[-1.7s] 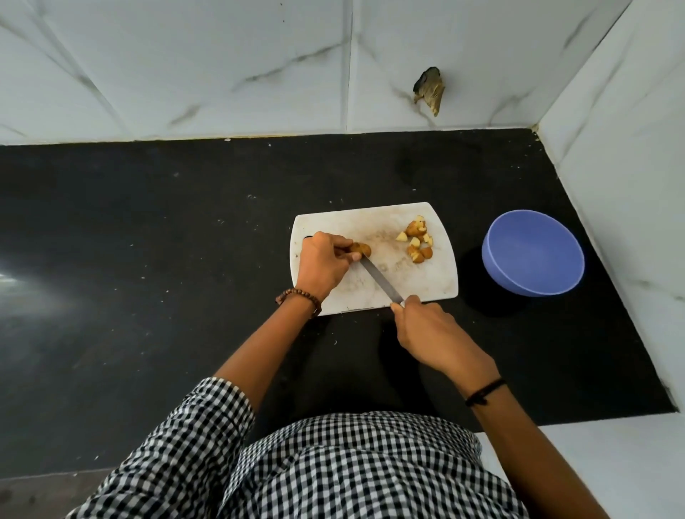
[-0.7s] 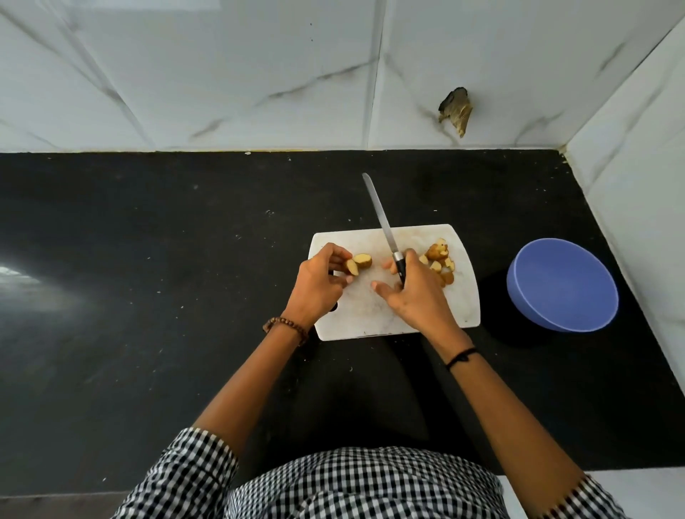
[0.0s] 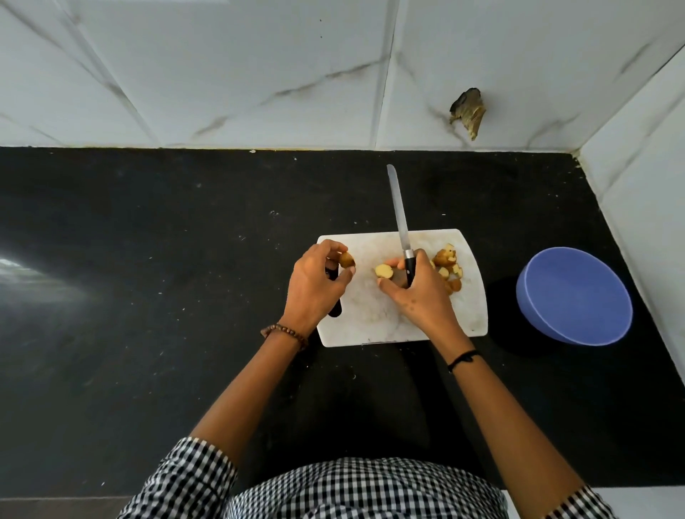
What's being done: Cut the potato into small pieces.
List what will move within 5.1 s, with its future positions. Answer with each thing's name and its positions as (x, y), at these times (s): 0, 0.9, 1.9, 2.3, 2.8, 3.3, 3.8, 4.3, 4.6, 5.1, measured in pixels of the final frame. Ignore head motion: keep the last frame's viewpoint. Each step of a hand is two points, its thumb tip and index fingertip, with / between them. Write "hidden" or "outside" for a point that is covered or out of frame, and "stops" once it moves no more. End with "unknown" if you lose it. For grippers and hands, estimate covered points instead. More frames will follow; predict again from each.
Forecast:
black-handled knife: (402, 226) (420, 239) (405, 266) (401, 278) (399, 275) (393, 273) (411, 308) (429, 318) (431, 301) (429, 288)
left hand: (353, 266)/(346, 251) (389, 289)/(392, 273) (387, 282)/(381, 267) (390, 276)/(383, 265) (388, 274)/(382, 264) (388, 276)/(384, 267) (388, 277)/(383, 271) (394, 276)/(388, 266) (398, 281)/(386, 264) (385, 274)/(375, 265)
right hand: (378, 274)/(400, 259) (397, 270)/(407, 279) (409, 285)/(407, 306) (403, 296)/(405, 313) (400, 295)/(405, 309) (394, 291)/(403, 303) (415, 328)/(425, 342) (440, 335)/(454, 365) (439, 319)/(449, 353) (431, 303)/(440, 330)

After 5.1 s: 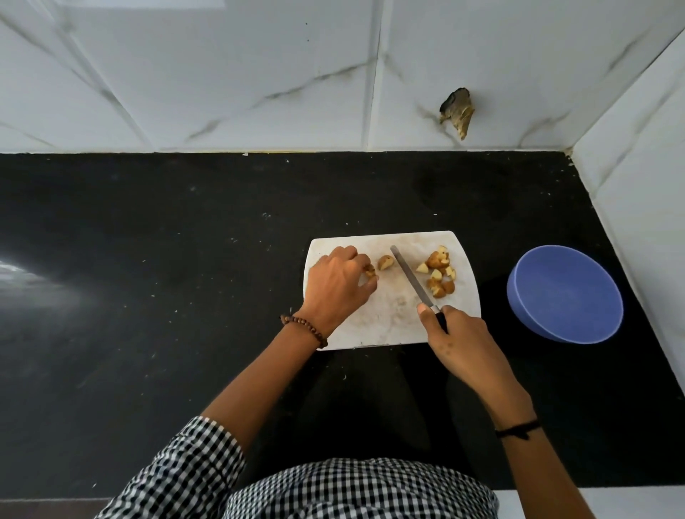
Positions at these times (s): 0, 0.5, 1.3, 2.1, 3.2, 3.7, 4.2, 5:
black-handled knife: (417, 287) (415, 283) (417, 266) (413, 280) (400, 291) (394, 281) (406, 306) (431, 328)
small potato piece: (369, 272) (365, 269) (385, 286) (387, 286) stops
small potato wedge: (385, 262) (385, 262) (386, 259) (364, 255) stops
left hand: (375, 274)/(366, 265) (370, 267)/(359, 255) (385, 252)/(380, 250) (384, 288)/(391, 273) (389, 288)/(389, 278) (389, 288)/(388, 276) (389, 287)/(388, 279) (393, 297)/(385, 279)
right hand: (419, 303)/(429, 329) (416, 305)/(426, 330) (413, 293)/(420, 307) (408, 307)/(415, 325) (403, 316)/(413, 325) (393, 301)/(404, 320) (410, 327)/(421, 350) (441, 348)/(453, 384)

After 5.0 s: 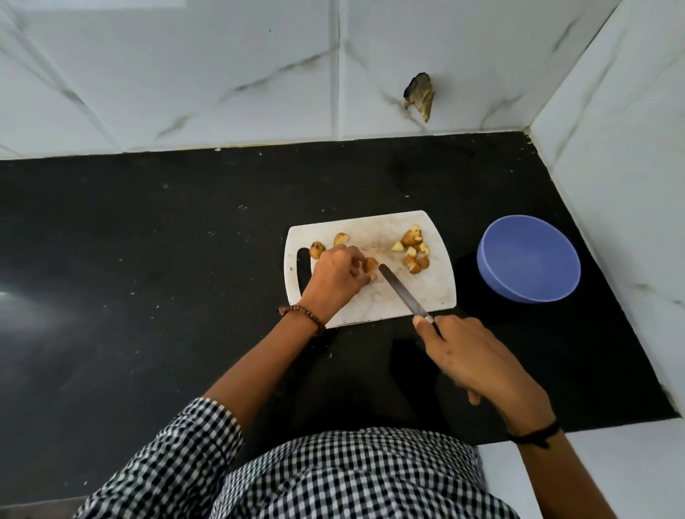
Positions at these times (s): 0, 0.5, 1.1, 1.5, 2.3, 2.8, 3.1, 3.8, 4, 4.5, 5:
black-handled knife: (407, 297) (410, 273) (408, 256) (406, 237) (399, 222) (403, 220) (397, 217) (386, 242) (384, 255) (382, 259) (377, 254)
left hand: (371, 275)/(362, 259) (373, 266)/(375, 253) (370, 269)/(372, 259) (371, 271)/(369, 253) (366, 270)/(368, 254) (367, 269)/(367, 256) (368, 264)/(371, 253) stops
right hand: (417, 314)/(431, 347) (415, 291)/(427, 324) (407, 271)/(410, 302) (392, 265)/(401, 268) (382, 265)/(398, 254) (379, 266)/(397, 251) (378, 263)/(395, 249) (389, 263)/(391, 278) (390, 276)/(393, 289) (384, 280)/(393, 285) (376, 272)/(388, 281)

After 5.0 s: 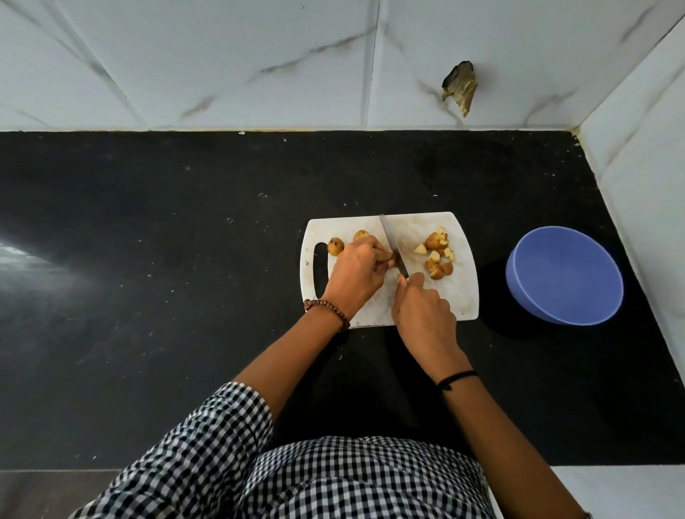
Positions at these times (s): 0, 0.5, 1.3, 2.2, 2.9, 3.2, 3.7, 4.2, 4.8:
black-handled knife: (398, 257) (413, 290) (407, 269) (395, 258) (406, 285) (414, 300) (424, 248) (416, 207) (444, 203)
small potato piece: (393, 258) (393, 261) (394, 260) (394, 257) (394, 257) (394, 259) (396, 259) (397, 256) (424, 258)
left hand: (389, 261)/(391, 252) (385, 261)/(387, 254) (391, 265)/(393, 257) (386, 261)/(384, 254) (385, 262)/(386, 254) (387, 262)/(386, 254) (387, 265)/(386, 251) (385, 257)/(396, 250) (413, 258)/(422, 246)
right hand: (396, 277)/(407, 286) (420, 314)/(432, 331) (410, 289)/(420, 307) (397, 280)/(406, 294) (412, 312)/(423, 329) (427, 324)/(438, 339) (407, 291)/(423, 291) (401, 258)/(410, 247) (428, 257)/(436, 245)

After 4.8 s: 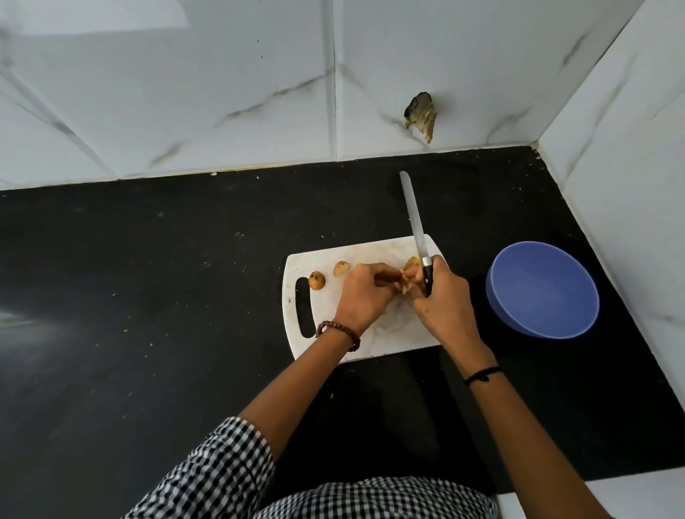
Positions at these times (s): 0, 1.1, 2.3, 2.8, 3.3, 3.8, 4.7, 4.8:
black-handled knife: (417, 230) (399, 232) (386, 256) (398, 271) (378, 292) (376, 302) (366, 293) (368, 297)
small potato wedge: (341, 268) (341, 268) (368, 304) (368, 314) (366, 295) stops
left hand: (393, 286)/(401, 272) (366, 286)/(371, 267) (364, 307)/(364, 295) (366, 319)/(364, 301) (363, 299)/(362, 290) (362, 296)/(362, 289) (356, 293)/(356, 288) (356, 292)/(358, 288)
right hand: (408, 284)/(415, 271) (385, 286)/(397, 273) (374, 305)/(386, 290) (382, 316)/(391, 309) (380, 312)/(382, 331) (379, 324)/(384, 335) (370, 317)/(382, 327) (371, 320)/(383, 329)

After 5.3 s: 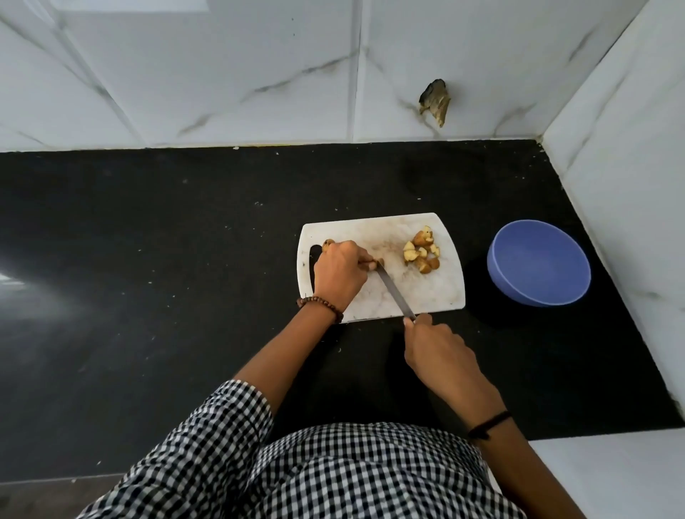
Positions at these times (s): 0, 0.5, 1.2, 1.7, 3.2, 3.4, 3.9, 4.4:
black-handled knife: (397, 295) (407, 287) (383, 232) (385, 226) (385, 259) stops
left hand: (369, 261)/(370, 256) (355, 266)/(368, 255) (367, 266)/(373, 260) (372, 269)/(372, 255) (375, 256)/(374, 251) (374, 255)/(374, 253) (372, 257)/(374, 254) (370, 259)/(373, 254)
right hand: (405, 318)/(417, 331) (416, 304)/(424, 334) (385, 268)/(393, 258) (383, 261)/(392, 251) (389, 273)/(390, 291) (390, 275)/(390, 294) (388, 278)/(388, 297) (381, 281)/(390, 292)

